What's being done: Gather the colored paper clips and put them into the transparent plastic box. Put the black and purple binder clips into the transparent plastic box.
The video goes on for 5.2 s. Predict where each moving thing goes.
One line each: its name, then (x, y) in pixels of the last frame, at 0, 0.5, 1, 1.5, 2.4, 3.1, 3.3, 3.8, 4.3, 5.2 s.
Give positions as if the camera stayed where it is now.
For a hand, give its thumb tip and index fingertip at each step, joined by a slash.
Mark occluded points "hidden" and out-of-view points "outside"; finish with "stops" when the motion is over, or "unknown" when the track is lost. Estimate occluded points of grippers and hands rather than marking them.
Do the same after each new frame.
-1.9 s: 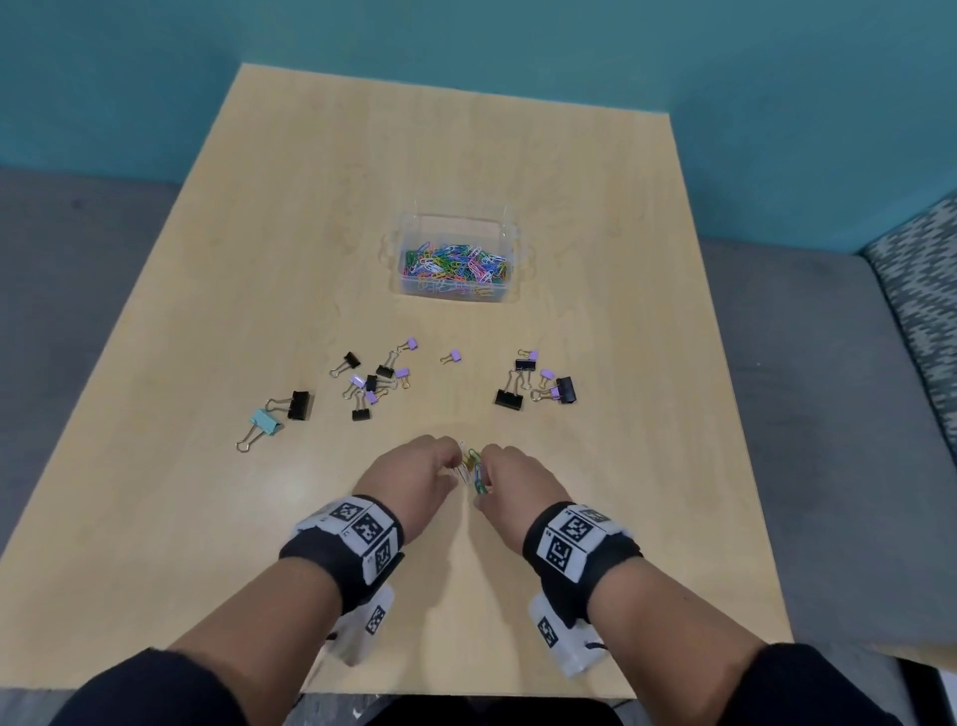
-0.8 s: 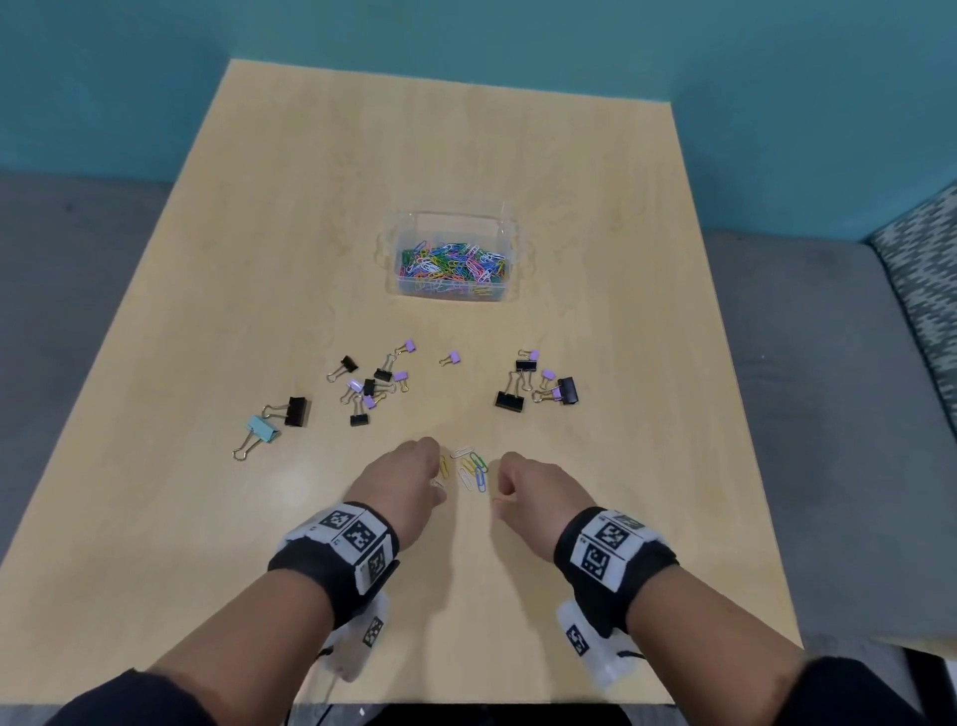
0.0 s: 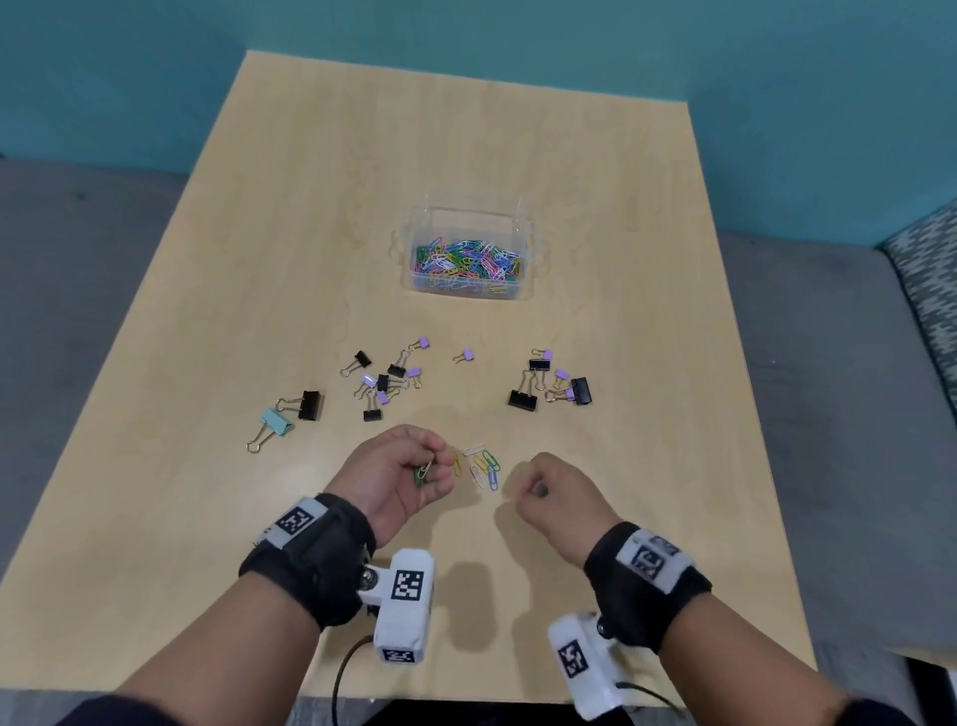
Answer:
bunch of blue and green paper clips: (489, 469) (488, 459) (490, 462) (508, 460) (544, 455) (535, 367) (533, 342) (526, 281) hidden hidden
bunch of yellow and green paper clips: (423, 473) hidden hidden hidden (416, 471) (413, 374) (413, 348) (411, 283) hidden hidden
large black binder clip: (580, 391) (580, 391) (580, 391) (580, 391) (580, 391) (580, 391) (580, 391) hidden hidden (603, 392)
left hand: (430, 460)/(440, 446) (451, 459)/(452, 455) (442, 469)/(441, 451) (468, 443)/(469, 435) (422, 454)/(434, 436) (463, 464)/(465, 467) (459, 472)/(457, 472) (425, 260)/(430, 258) (363, 219)/(369, 227) (300, 424)/(272, 421)
right hand: (531, 499)/(520, 497) (499, 473)/(502, 460) (510, 463)/(507, 464) (496, 460)/(504, 454) (543, 439)/(532, 430) (508, 463)/(503, 464) (508, 474)/(505, 475) (513, 251)/(511, 254) (545, 254)/(548, 247) (605, 387)/(596, 375)

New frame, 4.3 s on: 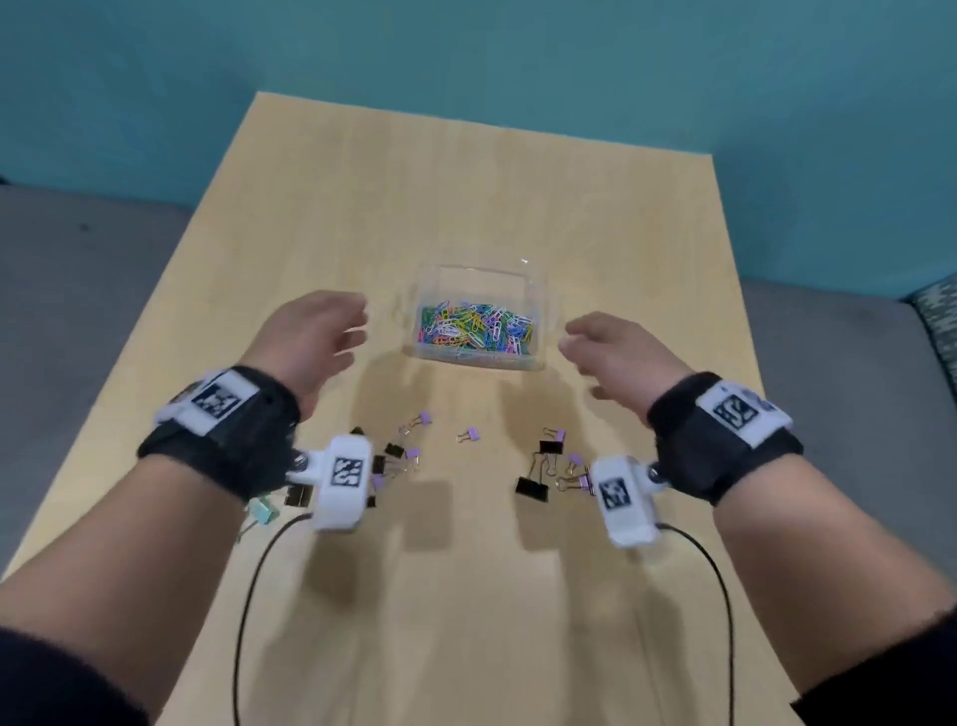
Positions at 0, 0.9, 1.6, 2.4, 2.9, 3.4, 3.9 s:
large black binder clip: (298, 494) (298, 494) (298, 494) (305, 485) (258, 483) hidden hidden
large black binder clip: hidden (623, 496) (627, 505) (632, 514) (628, 522) hidden hidden
small purple binder clip: (576, 460) (576, 460) (595, 476) (619, 497) (623, 502) hidden hidden
left hand: (364, 297)/(371, 303) (285, 514)/(255, 511) (240, 465)/(236, 482) (334, 498)/(286, 502) (250, 463)/(285, 467) (335, 494)/(319, 514) (377, 491)/(353, 490)
right hand: (562, 339)/(565, 326) (625, 489)/(615, 473) (578, 492)/(586, 488) (614, 490)/(614, 485) (607, 483)/(600, 475) (573, 473)/(577, 469) (573, 479)/(585, 478)

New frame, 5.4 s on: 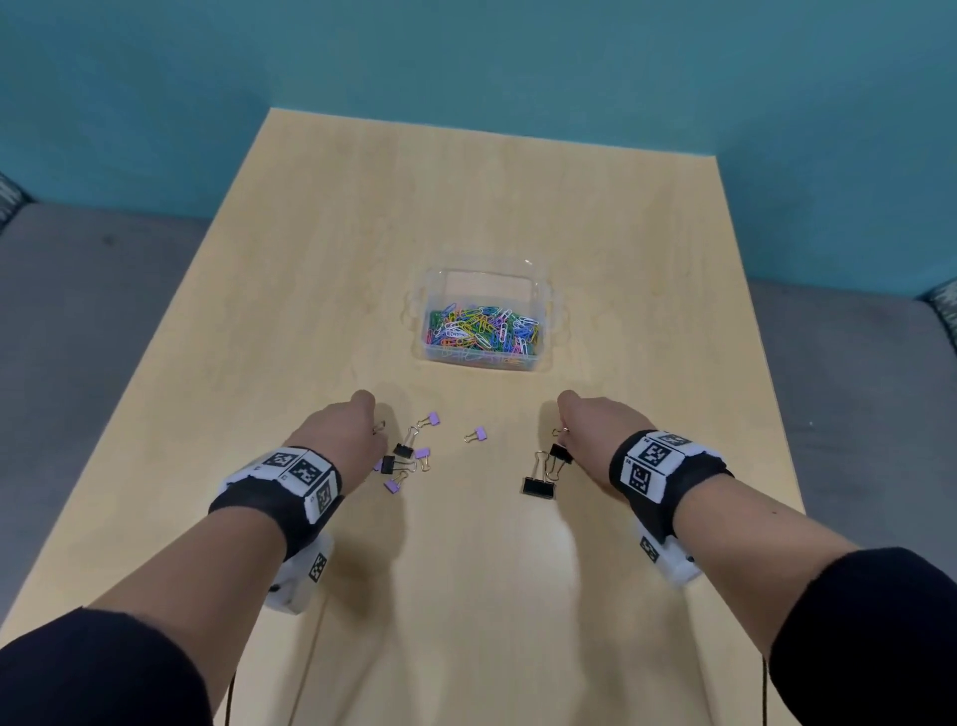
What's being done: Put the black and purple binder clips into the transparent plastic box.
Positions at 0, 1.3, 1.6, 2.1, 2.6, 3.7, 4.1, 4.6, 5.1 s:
large black binder clip: (538, 486) (538, 486) (538, 486) (538, 486) (538, 486) (538, 486) (536, 492) (586, 463) (559, 456)
small black binder clip: (561, 452) (561, 452) (561, 452) (561, 452) hidden (636, 487) (614, 488) (583, 490) hidden
small purple binder clip: (392, 486) (392, 486) (392, 486) (392, 486) (392, 486) (392, 486) (373, 489) (346, 492) hidden
left hand: (370, 430)/(360, 430) (410, 286)/(414, 284) (370, 422)/(363, 424) (338, 463)/(364, 436) (368, 472)/(379, 460) (384, 465)/(372, 481) (401, 485)/(376, 489) (362, 473)/(364, 448) (409, 469)/(389, 448)
right hand: (567, 429)/(576, 424) (540, 294)/(557, 290) (507, 269)/(509, 265) (582, 400)/(549, 392) (594, 478)/(558, 461) (631, 471)/(625, 452) (529, 477)/(569, 467) (576, 444)/(556, 439) (493, 429)/(489, 426)

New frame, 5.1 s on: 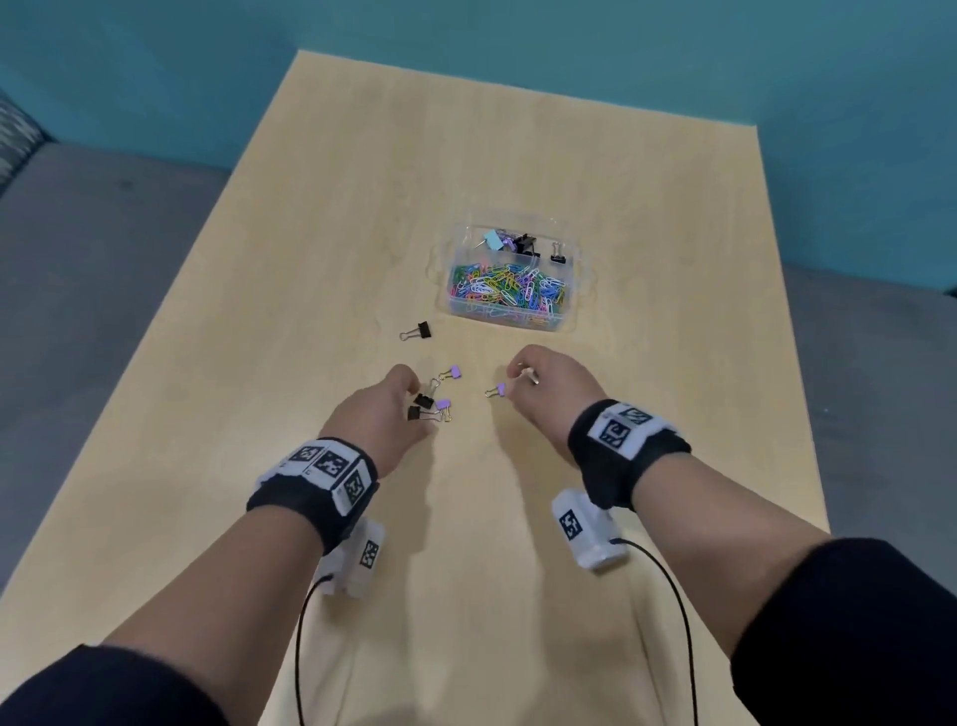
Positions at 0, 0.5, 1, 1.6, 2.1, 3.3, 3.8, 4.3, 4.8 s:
large black binder clip: (583, 412) (558, 404) (533, 396) hidden hidden (541, 233) stops
small black binder clip: (414, 412) hidden hidden hidden hidden (388, 337) hidden hidden hidden
left hand: (430, 418)/(411, 396) (436, 407)/(410, 411) (411, 375)/(405, 394) (411, 399)/(397, 398) (411, 413)/(406, 407) (405, 314)/(404, 313) (519, 216)/(533, 206) (424, 326)/(412, 305) (421, 324)/(409, 321)
right hand: (516, 382)/(513, 380) (497, 388)/(509, 378) (510, 376)/(511, 369) (453, 413)/(445, 403) (448, 420)/(450, 422) (577, 207)/(591, 222) (589, 422)/(612, 417) (498, 386)/(508, 374) (470, 370)/(467, 362)

